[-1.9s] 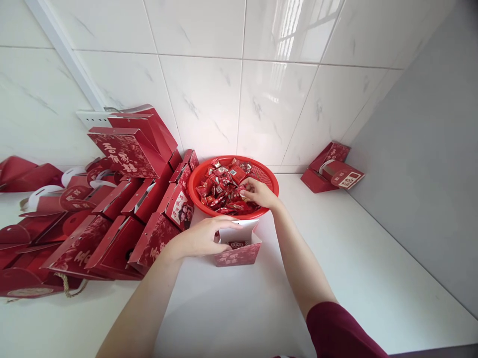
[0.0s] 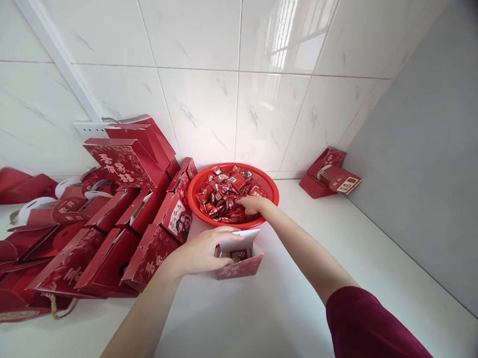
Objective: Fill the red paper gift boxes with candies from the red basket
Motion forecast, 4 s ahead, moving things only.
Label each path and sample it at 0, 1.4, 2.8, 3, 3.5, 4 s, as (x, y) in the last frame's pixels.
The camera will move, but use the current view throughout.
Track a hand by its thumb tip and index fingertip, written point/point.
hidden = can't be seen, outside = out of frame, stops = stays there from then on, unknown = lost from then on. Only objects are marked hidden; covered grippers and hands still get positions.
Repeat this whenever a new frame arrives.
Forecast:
red and white wrapped candy: hidden hidden (249, 199) (254, 194) (253, 228) hidden
left hand: (230, 261)/(247, 238) (230, 263)/(252, 244) (235, 275)/(256, 251) (234, 252)/(249, 238) (239, 249)/(252, 239) (232, 252)/(224, 224)
right hand: (248, 214)/(235, 207) (237, 222)/(237, 221) (243, 205)/(238, 199) (246, 199)/(242, 189) (249, 231)/(238, 228) (255, 252)/(255, 223)

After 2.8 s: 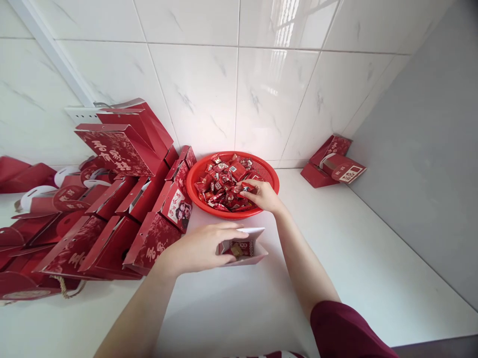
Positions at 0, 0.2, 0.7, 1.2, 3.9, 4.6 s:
red floral gift box: (243, 248) (238, 242) (240, 244) (241, 245) (110, 161) (100, 161)
red and white wrapped candy: (247, 188) (252, 182) (250, 216) hidden hidden hidden
left hand: (232, 261)/(253, 238) (232, 240)/(246, 226) (236, 237)/(249, 226) (229, 239)/(222, 213) (91, 138)/(93, 136) (167, 177)/(155, 133)
right hand: (241, 194)/(236, 188) (244, 187)/(240, 177) (246, 219)/(235, 216) (252, 240)/(253, 211) (245, 259)/(234, 252) (244, 257)/(235, 250)

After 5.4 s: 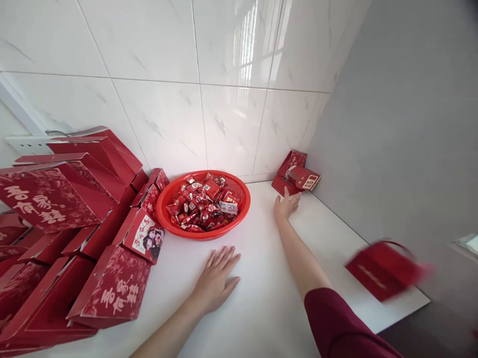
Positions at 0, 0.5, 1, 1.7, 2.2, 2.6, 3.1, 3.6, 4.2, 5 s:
red gift box with rounded flaps: (304, 178) (293, 165) (241, 283) (219, 280) (222, 275) (219, 279) (219, 278) (216, 278) (215, 273) (216, 290)
right hand: (279, 196)/(285, 188) (295, 168)/(308, 162) (251, 217)/(242, 229) (230, 275)/(220, 269) (234, 276)/(234, 278) (245, 265)/(253, 270) (234, 266)/(245, 271) (228, 277)/(231, 270) (232, 296)/(222, 265) (235, 283)/(224, 247)

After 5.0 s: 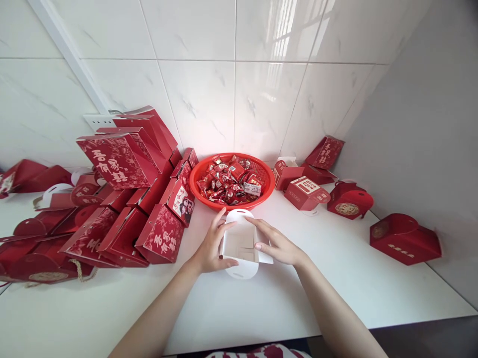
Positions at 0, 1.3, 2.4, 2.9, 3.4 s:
red gift box with rounded flaps: (240, 244) (236, 236) stops
red candy packet with white label: hidden hidden (242, 197) (256, 216) (254, 201)
left hand: (239, 267)/(236, 224) (236, 255)/(228, 214) (235, 247)/(226, 211) (237, 251)/(229, 213) (237, 251)/(228, 212)
right hand: (255, 244)/(247, 216) (248, 186)/(242, 186) (236, 187)/(233, 189) (252, 202)/(247, 204) (259, 196)/(253, 193)

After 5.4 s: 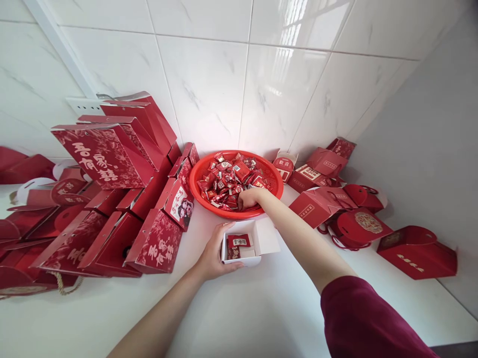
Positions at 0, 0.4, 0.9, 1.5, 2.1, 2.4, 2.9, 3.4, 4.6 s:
red gift box with rounded flaps: (241, 245) (242, 246) (243, 249) (249, 254) (248, 259) (241, 264) (239, 266) (241, 265) (216, 308)
dark red wrapped candy: (234, 253) (234, 253) (233, 255) (239, 262) (243, 274) hidden hidden hidden hidden
red candy packet with white label: (239, 241) (239, 241) (239, 244) (245, 249) (244, 256) (239, 262) (234, 266) hidden hidden
small red wrapped candy: hidden (239, 198) (244, 230) (251, 260) (255, 266) (249, 273) hidden hidden hidden
left hand: (243, 265)/(234, 223) (244, 266)/(235, 223) (245, 270)/(235, 223) (212, 246)/(227, 233) (217, 268)/(237, 234) (227, 257)/(236, 232) (208, 240)/(239, 235) (229, 255)/(237, 233) (219, 339)/(225, 286)
right hand: (245, 210)/(240, 211) (242, 204)/(239, 204) (245, 215)/(242, 220) (272, 262)/(265, 229) (257, 281)/(247, 244) (257, 289)/(245, 233) (256, 269)/(240, 260) (267, 279)/(259, 275) (240, 286)/(228, 274)

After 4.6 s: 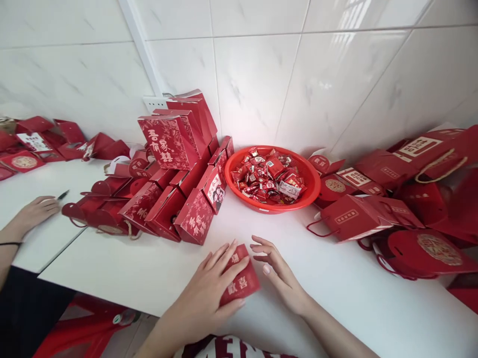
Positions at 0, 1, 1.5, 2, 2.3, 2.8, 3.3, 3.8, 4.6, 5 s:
red gift box with rounded flaps: (239, 275) (170, 254) (117, 237) stops
red gift box with cord handle: (355, 217) (355, 217) (355, 217) (352, 228) (282, 232) (262, 227) (256, 231) (267, 245) (274, 241) (270, 242)
right hand: (263, 264)/(252, 252) (262, 258)/(255, 248) (310, 224)/(313, 211) (353, 219)/(379, 213) (311, 226)/(304, 224) (285, 235)/(279, 244) (282, 239)/(273, 235) (271, 278)/(275, 223) (275, 272)/(283, 214) (269, 266)/(278, 216)

